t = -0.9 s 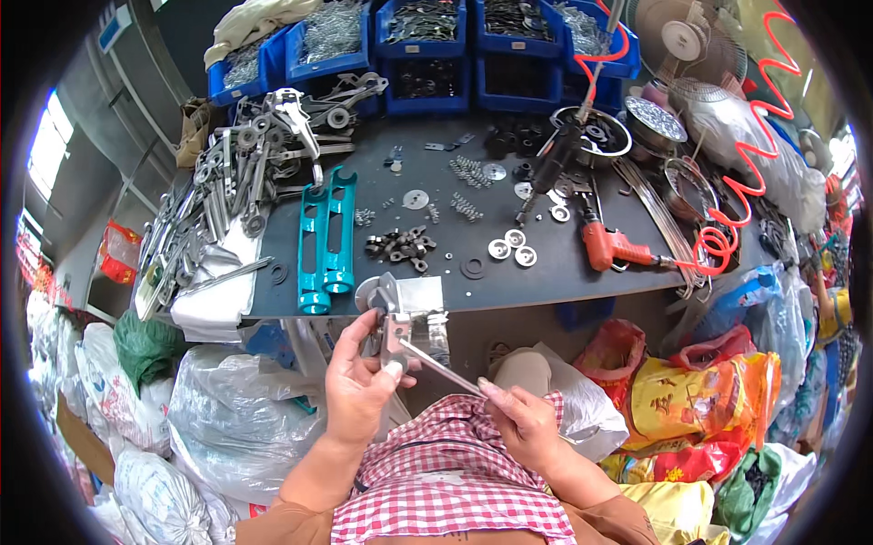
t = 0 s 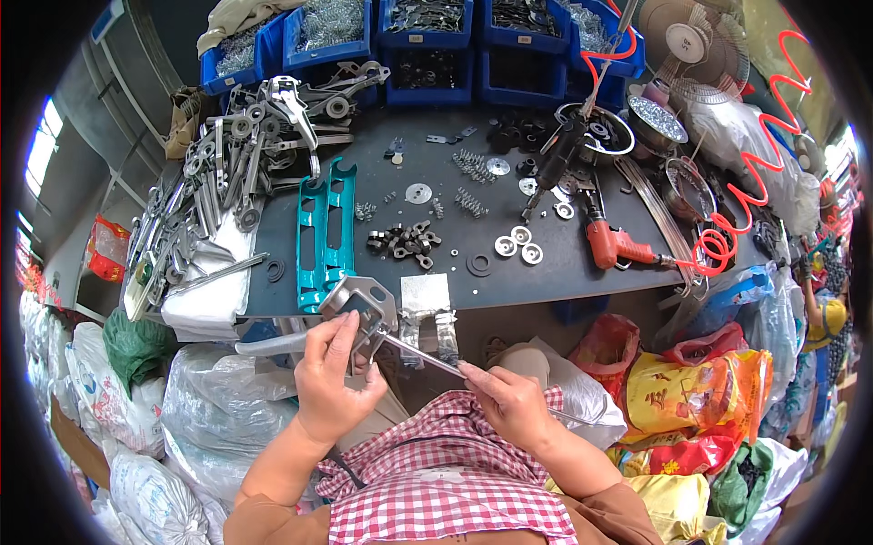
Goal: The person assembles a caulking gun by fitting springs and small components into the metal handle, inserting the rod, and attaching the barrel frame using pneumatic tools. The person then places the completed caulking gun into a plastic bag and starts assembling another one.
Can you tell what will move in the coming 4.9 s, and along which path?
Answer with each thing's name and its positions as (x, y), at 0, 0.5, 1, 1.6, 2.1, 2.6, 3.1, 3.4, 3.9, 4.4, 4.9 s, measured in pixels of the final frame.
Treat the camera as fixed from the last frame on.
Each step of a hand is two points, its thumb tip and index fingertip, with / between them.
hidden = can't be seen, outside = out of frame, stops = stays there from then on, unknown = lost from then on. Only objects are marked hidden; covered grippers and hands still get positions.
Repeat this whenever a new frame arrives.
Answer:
silver metal caulking gun handle: (357, 322) (367, 332) (398, 328) (343, 314) (358, 308) (387, 358) (419, 372) (423, 352) (432, 366) stops
steel push rod: (430, 360) (437, 374) (435, 367) (419, 381) (411, 367) (427, 394) hidden hidden hidden hidden hidden
teal barrel frame: (312, 245) (312, 245) (312, 245) (312, 245) (312, 245) (312, 245) (312, 245) (312, 245) (312, 245) (263, 255) (389, 279)
black ring washer: (479, 263) (479, 263) (479, 263) (479, 263) (479, 263) (479, 263) (479, 263) (479, 263) (483, 262) (427, 338) hidden
small coil spring: hidden hidden hidden hidden (474, 162) (407, 339) (411, 347) (423, 334) (433, 341) hidden hidden
left hand: (366, 368)/(355, 313) (390, 375)/(372, 328) (406, 378)/(397, 333) (356, 376)/(355, 342) (369, 366)/(384, 340) (383, 390)/(409, 371) (439, 461)/(450, 417) (439, 422)/(439, 391) (296, 263)/(292, 261) (261, 258)/(258, 265) (440, 340)/(406, 328)
right hand: (469, 388)/(461, 365) (470, 402)/(459, 386) (439, 382)/(431, 354) (469, 168)/(476, 160) (473, 171)/(480, 160) (437, 328)/(420, 291) (434, 373)/(431, 362) (462, 333)/(462, 327) (487, 271)/(493, 261) (447, 335)/(446, 320) (426, 372)/(447, 314)

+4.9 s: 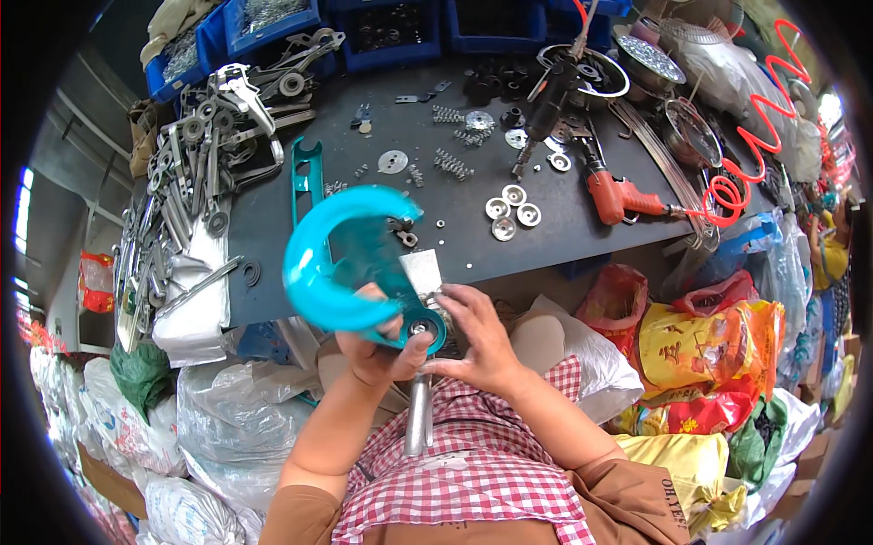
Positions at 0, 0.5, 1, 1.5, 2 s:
teal barrel frame: (363, 279) (349, 298) (343, 318) (339, 316) (360, 333)
left hand: (434, 339)/(393, 329) (426, 354)/(402, 304) (433, 356)/(399, 302) (429, 358)/(397, 306) (436, 362)/(404, 307)
right hand: (427, 364)/(441, 299) (433, 352)/(436, 302) (740, 488)/(706, 466) (748, 433)/(710, 437) (496, 125)/(496, 125)

